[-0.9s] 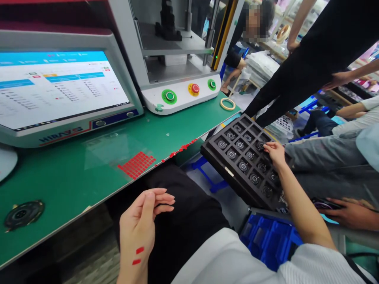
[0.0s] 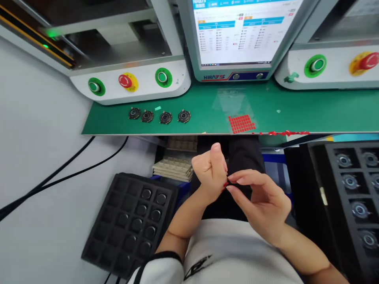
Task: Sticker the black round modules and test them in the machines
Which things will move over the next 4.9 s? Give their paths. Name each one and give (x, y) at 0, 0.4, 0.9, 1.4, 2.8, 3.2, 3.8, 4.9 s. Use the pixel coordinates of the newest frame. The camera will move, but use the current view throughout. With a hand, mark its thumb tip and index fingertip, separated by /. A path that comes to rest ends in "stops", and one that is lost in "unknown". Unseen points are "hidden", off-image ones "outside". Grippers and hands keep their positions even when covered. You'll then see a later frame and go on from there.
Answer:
black round watch module: (146, 194) (146, 194) (146, 194) (146, 196) (223, 186) (222, 181) (221, 180) (215, 175)
small red sticker: (226, 185) (227, 185) (232, 183) (234, 168) (230, 190) (229, 187) hidden (219, 172)
left hand: (216, 145)/(225, 174) (215, 152)/(224, 175) (205, 146)/(207, 164) (150, 199)/(147, 193) (230, 197)/(227, 172) (228, 191)/(226, 169) (228, 196)/(226, 173) (220, 175)/(226, 174)
right hand: (230, 189)/(237, 184) (231, 187)/(236, 188) (233, 186)/(244, 184) (233, 171)/(244, 169) (230, 191)/(247, 192) (229, 188)/(245, 186) (223, 191)/(231, 172) (228, 177)/(225, 164)

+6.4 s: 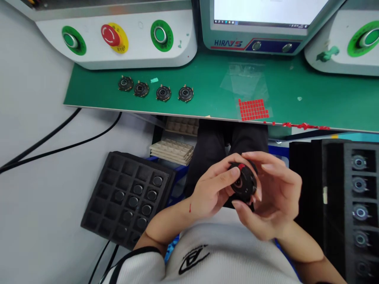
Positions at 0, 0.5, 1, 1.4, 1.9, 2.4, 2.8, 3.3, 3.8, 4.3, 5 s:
black round watch module: (243, 181) (241, 191) (244, 195) (246, 156) (280, 90) stops
black round watch module: (118, 196) (118, 196) (118, 196) (118, 196) (118, 196) (118, 196) (118, 196) (118, 196) (116, 198) (138, 170) (215, 185)
small red sticker: (190, 208) (187, 212) (189, 211) (197, 179) (204, 146) (208, 155) (206, 166) (232, 161) (227, 158) (215, 170) (222, 191)
left hand: (243, 166)/(252, 178) (240, 174)/(250, 175) (242, 178)/(251, 184) (237, 139)/(249, 155) (219, 127)/(214, 132) (202, 119)/(200, 138) (192, 130)/(192, 152) (134, 164)/(139, 167) (124, 193)/(120, 191) (141, 176)/(131, 166) (215, 194)/(220, 176)
right hand: (236, 200)/(266, 168) (234, 211)/(261, 187) (237, 215)/(263, 193) (241, 170)/(264, 153) (270, 96)/(281, 86) (211, 160)/(218, 158) (210, 172)/(215, 182) (230, 164)/(251, 168) (224, 159)/(239, 162) (214, 171)/(227, 171) (218, 193)/(241, 191)

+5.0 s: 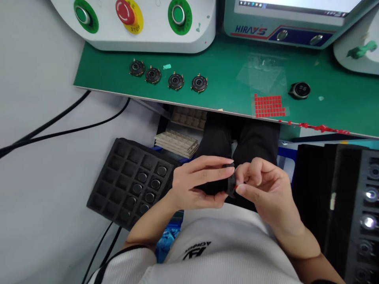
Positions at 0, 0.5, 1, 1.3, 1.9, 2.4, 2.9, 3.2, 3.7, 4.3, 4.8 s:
black round watch module: (230, 181) (230, 181) (224, 160) (232, 163) (235, 166) (249, 172) (258, 178) (254, 181) (257, 186) (266, 189) (270, 181)
small red sticker: (236, 187) (234, 188) (220, 149) (233, 158) (241, 165) (244, 165) (247, 165) (250, 165) hidden hidden hidden
left hand: (228, 190)/(239, 171) (226, 187)/(237, 177) (215, 163)/(233, 146) (232, 157)/(239, 161) (242, 169)/(247, 170) (252, 178)/(259, 169) (261, 187)/(272, 177) (254, 168)/(261, 181) (259, 166)/(264, 182) (267, 168)/(271, 181) (269, 165)/(273, 181)
right hand: (232, 189)/(257, 189) (230, 196)/(255, 189) (259, 156)/(257, 154) (257, 157)/(264, 161) (244, 170)/(245, 157) (251, 171)/(245, 161) (266, 167)/(254, 171) (247, 210)/(275, 175) (246, 204)/(289, 177) (258, 213)/(296, 180) (261, 208)/(298, 167)

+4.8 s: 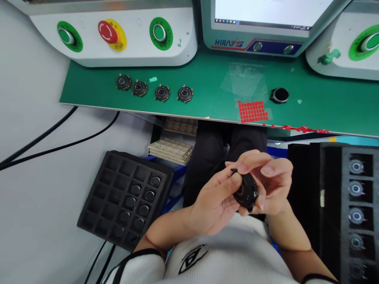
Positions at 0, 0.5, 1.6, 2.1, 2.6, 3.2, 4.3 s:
black round watch module: (280, 95) (280, 95) (315, 144) (294, 142) (246, 157) (273, 100) (263, 84)
black round watch module: (245, 189) (250, 151) (279, 84) (245, 113) (243, 127) (234, 81) (237, 84)
left hand: (244, 173)/(251, 188) (251, 133)/(261, 151) (287, 75)/(289, 77) (272, 105)/(251, 110) (265, 125)/(253, 125) (249, 75)/(242, 79) (238, 91)/(242, 72)
right hand: (242, 216)/(267, 175) (249, 166)/(273, 138) (329, 148)/(350, 146) (294, 147)/(318, 142) (253, 168)/(262, 162) (269, 109)/(279, 82) (260, 86)/(266, 70)

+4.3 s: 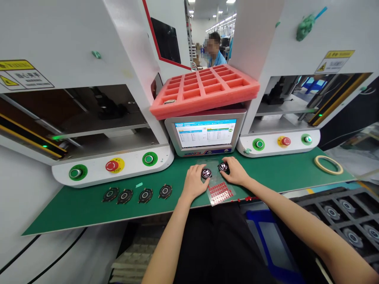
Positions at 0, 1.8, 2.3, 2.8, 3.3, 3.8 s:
black round watch module: hidden hidden hidden hidden (256, 159) (245, 172)
left hand: (208, 178)/(207, 166) (177, 168)/(179, 164) (123, 114)/(119, 120) (122, 119)/(114, 117) (185, 182)/(185, 179) (198, 177)/(206, 170)
right hand: (221, 171)/(221, 161) (228, 171)/(227, 167) (269, 117)/(272, 121) (265, 102)/(265, 104) (257, 159)/(255, 150) (236, 171)/(232, 162)

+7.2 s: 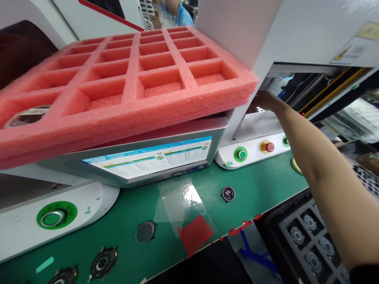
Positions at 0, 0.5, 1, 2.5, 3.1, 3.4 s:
black round watch module: (145, 232) (145, 232) (146, 232) outside hidden hidden

